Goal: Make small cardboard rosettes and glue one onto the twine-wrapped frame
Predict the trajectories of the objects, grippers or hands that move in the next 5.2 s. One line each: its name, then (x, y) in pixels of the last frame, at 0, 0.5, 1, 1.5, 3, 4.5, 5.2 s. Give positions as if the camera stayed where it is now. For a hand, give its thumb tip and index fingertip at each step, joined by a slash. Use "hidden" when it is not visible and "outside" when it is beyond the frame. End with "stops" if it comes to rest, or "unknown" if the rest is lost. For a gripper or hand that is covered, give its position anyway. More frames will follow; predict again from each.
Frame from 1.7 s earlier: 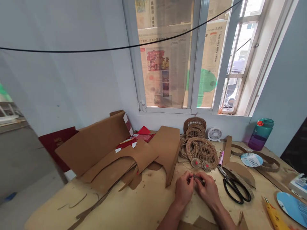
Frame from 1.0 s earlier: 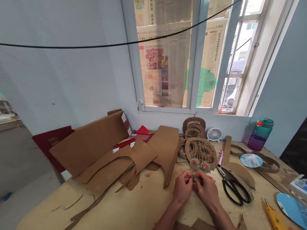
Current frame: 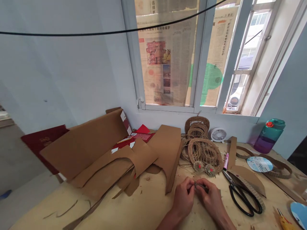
left hand: (194, 189)/(198, 188) (194, 189)/(197, 190) (197, 193)/(199, 190) (194, 193)/(199, 192) (196, 192)/(195, 193) (197, 189)/(199, 197) (197, 190)/(201, 197)

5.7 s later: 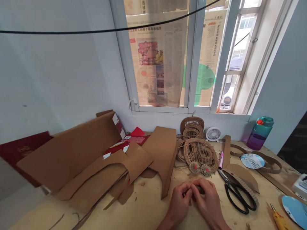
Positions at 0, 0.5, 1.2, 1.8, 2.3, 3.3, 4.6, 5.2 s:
right hand: (193, 187)/(192, 190) (193, 186)/(192, 191) (196, 183)/(196, 193) (195, 185)/(196, 195) (196, 186)/(196, 193) (195, 189)/(197, 196) stops

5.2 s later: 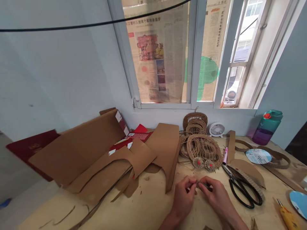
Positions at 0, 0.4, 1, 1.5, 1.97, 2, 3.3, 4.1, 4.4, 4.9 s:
left hand: (196, 185)/(198, 188) (194, 187)/(199, 189) (196, 188)/(201, 190) (199, 194)/(201, 191) (201, 195)/(203, 194) (201, 195)/(203, 194) (196, 192)/(200, 193) (199, 185)/(198, 188) (202, 187)/(198, 190) (201, 188)/(199, 192)

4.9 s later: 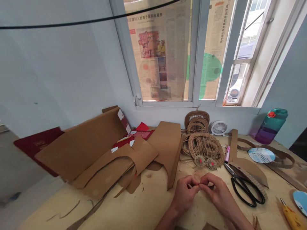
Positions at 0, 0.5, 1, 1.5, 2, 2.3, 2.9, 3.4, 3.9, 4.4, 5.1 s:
left hand: (203, 186)/(201, 190) (201, 187)/(204, 189) (200, 187)/(200, 191) (200, 187)/(202, 191) (201, 187)/(200, 192) (200, 190)/(200, 194) (201, 185)/(200, 190) (199, 184)/(199, 188) (198, 182)/(199, 182) (198, 183)/(201, 185) (201, 186)/(203, 188)

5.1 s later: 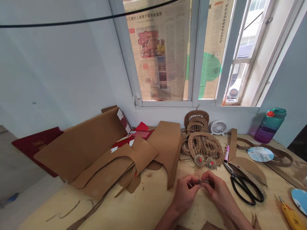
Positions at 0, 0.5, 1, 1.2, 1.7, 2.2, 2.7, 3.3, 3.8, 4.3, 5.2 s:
left hand: (200, 185)/(203, 187) (200, 187)/(203, 189) (199, 188)/(201, 190) (199, 190)/(200, 192) (201, 189)/(204, 194) (200, 189)/(201, 193) (199, 188)/(201, 193) (200, 188)/(203, 192) (199, 186)/(200, 191) (199, 184)/(199, 189) (196, 183)/(198, 187)

